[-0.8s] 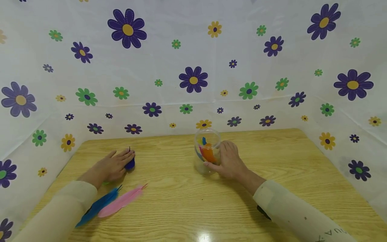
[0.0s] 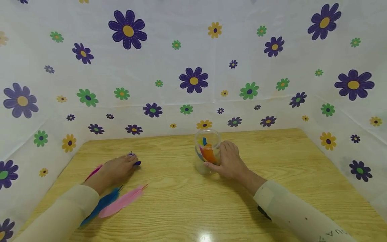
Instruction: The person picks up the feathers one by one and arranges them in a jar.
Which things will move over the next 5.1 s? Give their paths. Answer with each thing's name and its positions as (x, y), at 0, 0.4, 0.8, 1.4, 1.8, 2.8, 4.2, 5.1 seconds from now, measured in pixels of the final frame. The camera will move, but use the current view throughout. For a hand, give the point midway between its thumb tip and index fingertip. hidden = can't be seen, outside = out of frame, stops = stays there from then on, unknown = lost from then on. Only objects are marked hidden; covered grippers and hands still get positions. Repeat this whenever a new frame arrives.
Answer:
dark blue feather: (135, 162) (143, 159) (145, 155) (151, 153) (158, 157) (162, 154) (187, 131) (202, 141)
left hand: (137, 162) (137, 165) (140, 159) (148, 150) (153, 152) (153, 149) (177, 126) (173, 127)

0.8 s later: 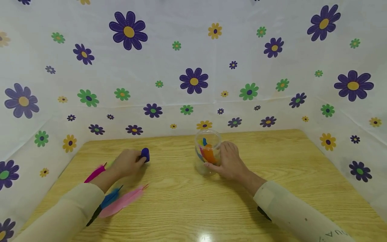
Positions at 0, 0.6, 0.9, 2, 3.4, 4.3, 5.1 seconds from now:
dark blue feather: (145, 155) (151, 154) (158, 158) (162, 155) (187, 131) (202, 141) (202, 141)
left hand: (140, 159) (149, 150) (153, 152) (153, 149) (177, 126) (173, 127) (143, 138)

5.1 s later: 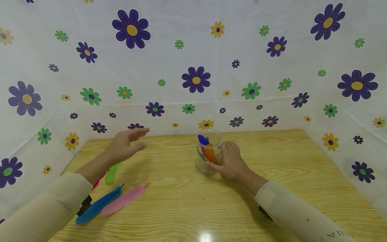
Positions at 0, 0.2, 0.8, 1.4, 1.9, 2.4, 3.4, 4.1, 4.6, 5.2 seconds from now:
light green feather: (111, 173) (111, 173) (111, 173) (111, 173) (113, 173) (117, 170) (129, 154) (149, 152) (154, 145) (163, 137)
left hand: (145, 137) (138, 141) (121, 150) (115, 163) (114, 168) (117, 168) (126, 159) (147, 152) (152, 144) (161, 134)

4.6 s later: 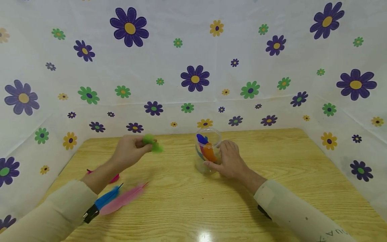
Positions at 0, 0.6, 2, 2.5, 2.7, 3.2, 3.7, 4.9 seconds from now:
light green feather: (153, 144) (161, 136) (195, 127) (200, 132) (201, 133) (204, 139) stops
left hand: (150, 143) (159, 134) (190, 119) (191, 121) (190, 119) (198, 133) (188, 133) (149, 139)

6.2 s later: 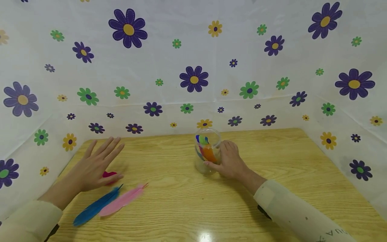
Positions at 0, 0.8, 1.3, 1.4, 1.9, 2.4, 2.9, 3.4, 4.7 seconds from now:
magenta feather: (108, 177) (108, 177) (108, 177) (108, 177) (108, 177) (109, 177) (104, 167) (102, 160) (100, 152)
left hand: (122, 158) (104, 155) (101, 160) (104, 161) (106, 169) (109, 171) (102, 168) (100, 163) (105, 143)

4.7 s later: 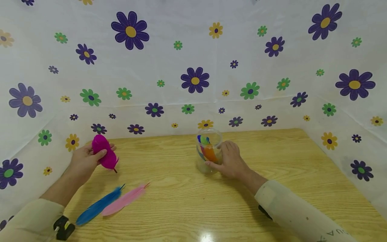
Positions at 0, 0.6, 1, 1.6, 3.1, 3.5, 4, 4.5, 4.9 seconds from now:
magenta feather: (105, 152) (116, 151) (121, 151) (124, 153) (162, 139) (176, 134) (190, 127) (204, 117) (212, 134)
left hand: (107, 143) (116, 139) (121, 139) (127, 137) (160, 126) (175, 120) (188, 114) (197, 106) (199, 112)

